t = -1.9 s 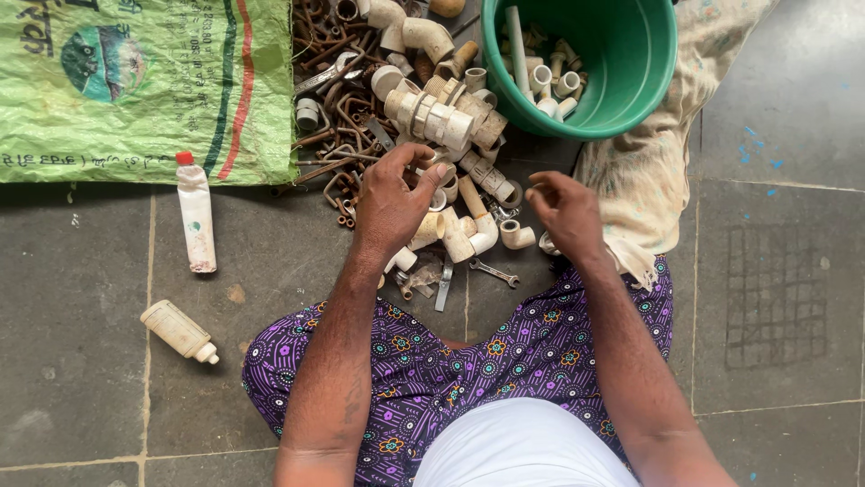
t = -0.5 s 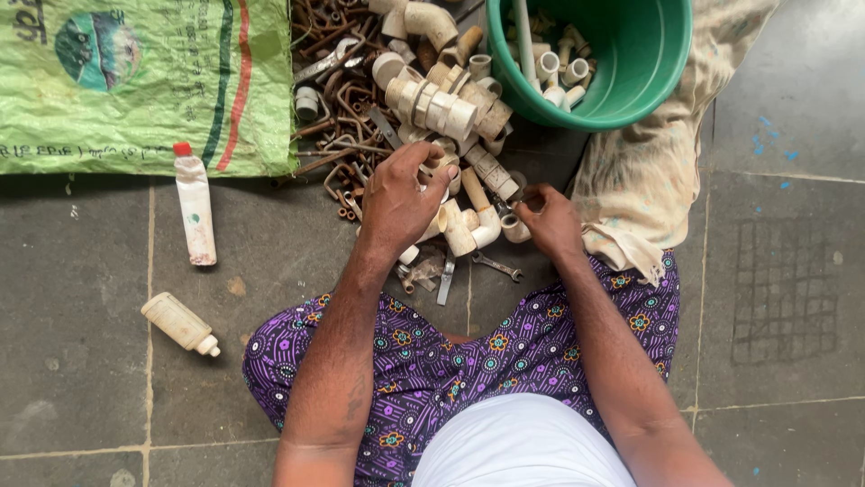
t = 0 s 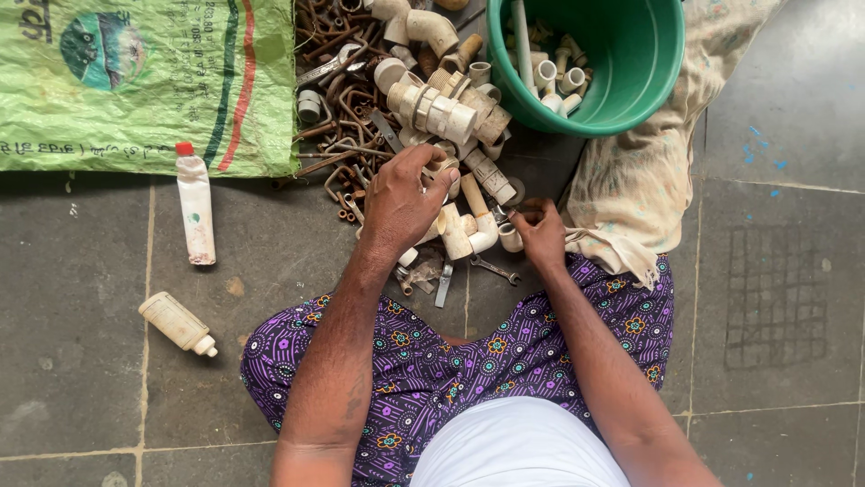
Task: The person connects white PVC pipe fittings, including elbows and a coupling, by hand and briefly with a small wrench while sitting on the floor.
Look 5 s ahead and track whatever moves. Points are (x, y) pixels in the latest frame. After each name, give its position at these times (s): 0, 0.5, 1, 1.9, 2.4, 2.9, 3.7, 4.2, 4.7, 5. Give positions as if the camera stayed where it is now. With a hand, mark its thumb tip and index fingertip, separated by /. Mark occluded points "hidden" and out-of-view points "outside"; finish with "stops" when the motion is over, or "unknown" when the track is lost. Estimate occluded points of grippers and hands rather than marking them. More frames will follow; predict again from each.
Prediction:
chrome tap valve: (503, 214) (506, 212) (506, 233) (486, 230) (469, 245) (524, 181) (481, 192) (475, 224) (576, 105) (582, 96)
left hand: (454, 176)/(442, 163) (453, 181)/(441, 168) (485, 228)/(474, 210) (477, 200)/(471, 200) (473, 209)/(470, 209) (462, 190)/(462, 183) (472, 205)/(471, 187) (465, 201)/(469, 205) (453, 184)/(455, 183) (454, 185)/(452, 185)
right hand: (510, 211)/(524, 204) (515, 205)/(526, 205) (531, 232)/(541, 224) (502, 245)/(508, 231) (485, 258)/(487, 236) (549, 196)/(549, 180) (500, 218)/(496, 196) (504, 207)/(498, 196) (590, 121)/(594, 113) (597, 87)/(597, 82)

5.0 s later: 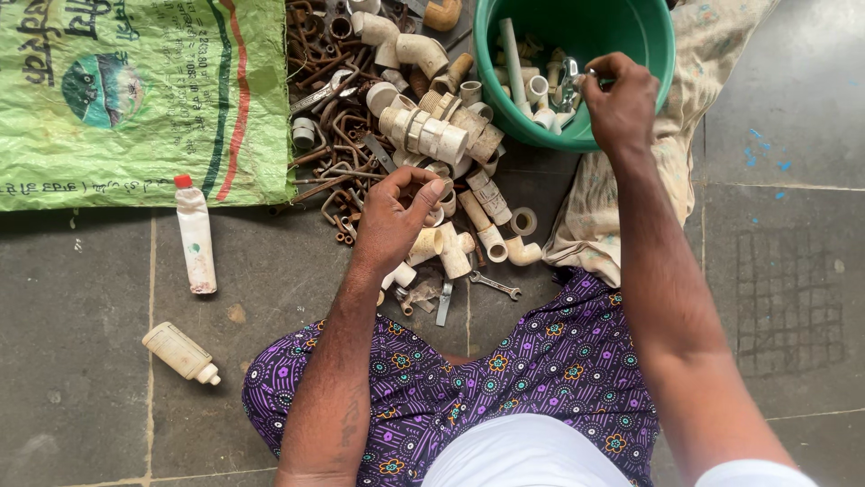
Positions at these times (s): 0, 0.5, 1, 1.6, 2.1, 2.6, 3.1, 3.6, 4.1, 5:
thread seal tape spool: (524, 221) (524, 221) (524, 221) (523, 213) (512, 230) (489, 238) (481, 230) (480, 243) (510, 212) hidden
left hand: (441, 184)/(440, 184) (444, 183)/(439, 185) (442, 181)/(437, 183) (448, 192)/(438, 189) (479, 227)/(472, 208) (492, 242)/(486, 199) (467, 213)/(464, 214) (482, 234)/(480, 215) (472, 226)/(466, 213) (456, 225)/(445, 215)
right hand: (589, 73)/(589, 68) (591, 99)/(588, 94) (525, 196)/(522, 188) (515, 226)/(533, 201) (522, 239)/(522, 202) (502, 244)/(508, 198) (492, 240)/(495, 192) (493, 256)/(495, 206) (518, 224)/(528, 179) (510, 226)/(510, 207)

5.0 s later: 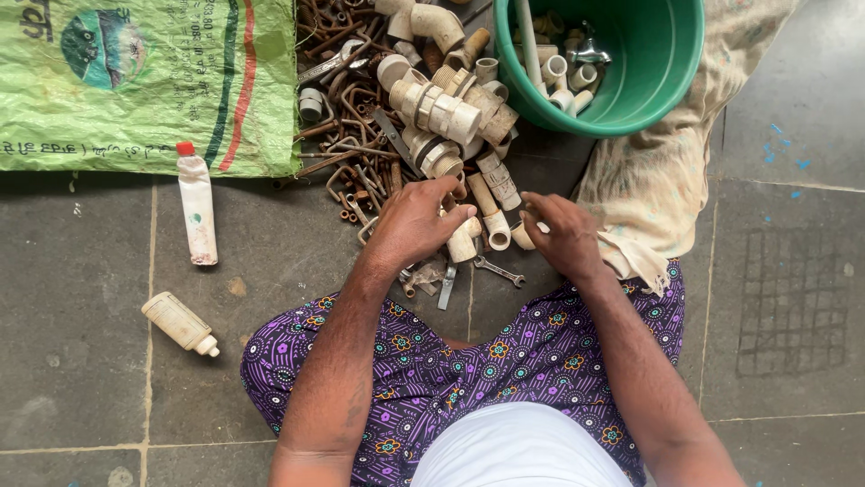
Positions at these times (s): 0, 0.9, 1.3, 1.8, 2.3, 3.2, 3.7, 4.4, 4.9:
white PVC female threaded adapter: (492, 169) (492, 169) (492, 169) (513, 193) (510, 207) (522, 194) (506, 199) stops
white PVC male adapter with brass thread: (506, 192) (506, 192) (517, 200) (543, 198) (537, 210) (555, 206) (551, 209) (545, 220) (545, 219)
left hand: (471, 211)/(460, 200) (461, 191)/(455, 193) (450, 187)/(435, 179) (467, 201)/(456, 192) (517, 229)/(513, 190) (517, 216)/(508, 183) (502, 194)/(500, 187) (493, 191)/(500, 187) (490, 188)/(498, 187)
right hand: (524, 215)/(526, 195) (533, 210)/(539, 191) (517, 218)/(527, 189) (553, 204)/(557, 190) (556, 206)/(541, 196) (558, 220)/(564, 194) (553, 226)/(565, 193) (541, 237)/(560, 208) (542, 239)/(561, 213)

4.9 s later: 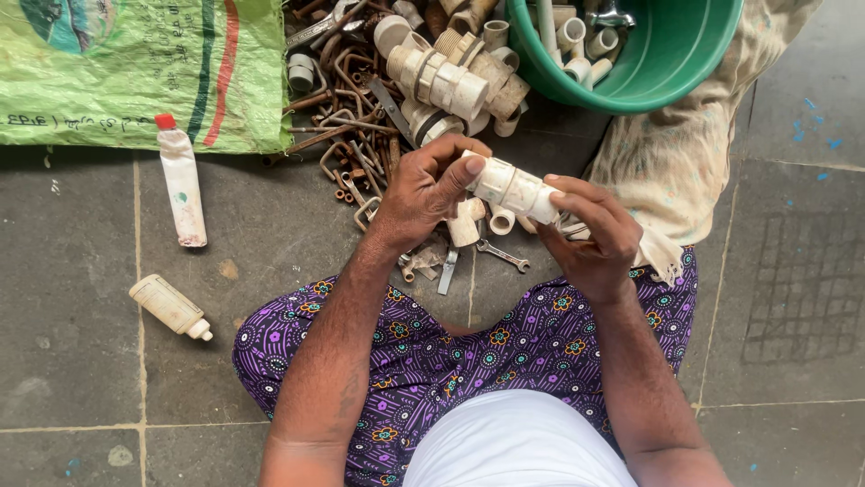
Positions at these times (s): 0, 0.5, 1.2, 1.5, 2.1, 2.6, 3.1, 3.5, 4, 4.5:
white PVC female threaded adapter: (488, 177) (488, 171) (478, 164) (476, 164) (473, 167) stops
white PVC male adapter with brass thread: (535, 199) (537, 190) (525, 187) (519, 190) (521, 194) (514, 198) (516, 201) (509, 201) stops
left hand: (476, 160)/(488, 158) (480, 164)/(486, 150) (468, 144)/(477, 139) (464, 145)/(476, 138) (460, 144)/(475, 137) (459, 141)/(471, 135) (461, 144)/(470, 137) (454, 142)/(464, 140) (455, 145)/(464, 138) (450, 139)/(462, 137)
right hand: (533, 219)/(555, 192) (561, 202)/(535, 183) (524, 223)/(557, 169) (533, 216)/(537, 180) (544, 205)/(531, 174) (521, 216)/(516, 183) (511, 231)/(542, 176) (510, 231)/(537, 180) (521, 217)/(514, 176) (532, 201)/(506, 176)

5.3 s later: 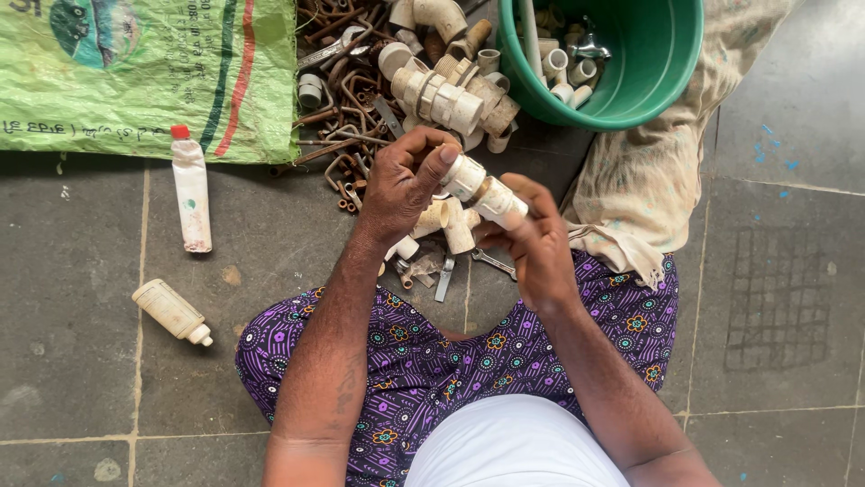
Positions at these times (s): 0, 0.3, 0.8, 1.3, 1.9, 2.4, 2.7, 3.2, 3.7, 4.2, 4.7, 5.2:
white PVC female threaded adapter: (462, 177) (462, 179) (459, 176) (468, 188) (496, 236) (585, 318) (575, 353) (604, 423) (602, 420) (558, 331) (565, 326) (585, 341)
white PVC male adapter with brass thread: (501, 204) (498, 206) (501, 205) (512, 210) (545, 252) (630, 299) (679, 364) (725, 399) (721, 387) (623, 331) (630, 348) (631, 356)
left hand: (452, 151)/(457, 154) (453, 153)/(457, 156) (450, 149)/(453, 156) (475, 197)/(464, 171) (514, 225)/(480, 221) (584, 335)/(586, 281) (558, 351)/(567, 302) (569, 407)/(609, 387) (571, 423)/(605, 373) (555, 352)/(529, 281) (562, 342)/(542, 277) (575, 365)/(558, 289)
right hand: (509, 219)/(505, 185) (499, 223)/(500, 194) (489, 224)/(505, 185) (505, 217)/(498, 191) (531, 265)/(529, 224) (629, 320)/(615, 259) (688, 390)/(669, 319) (795, 391)/(743, 358) (732, 429)/(725, 336) (617, 364)/(620, 301) (619, 378)/(634, 324) (618, 382)/(640, 327)

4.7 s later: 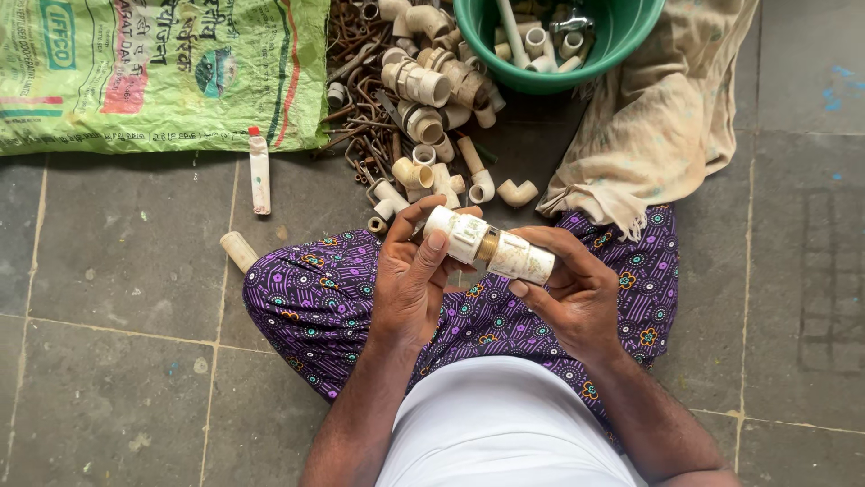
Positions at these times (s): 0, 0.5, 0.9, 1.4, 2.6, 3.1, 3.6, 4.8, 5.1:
white PVC female threaded adapter: (457, 234) (459, 236) (455, 225) (435, 233) outside (387, 10) outside outside outside
white PVC male adapter with brass thread: (520, 258) (522, 266) (516, 253) (493, 257) (451, 31) (446, 58) (446, 27) (429, 26) (424, 18)
left hand: (438, 234)/(444, 200) (439, 246)/(438, 197) (431, 236)/(435, 190) (420, 211)/(427, 200) outside outside outside outside outside
right hand: (513, 287)/(520, 236) (511, 289)/(529, 240) (512, 278)/(528, 233) (502, 269)/(489, 243) (456, 46)/(462, 8) (465, 46)/(447, 31) (443, 58)/(457, 5) (427, 45)/(441, 4) (422, 40)/(427, 0)

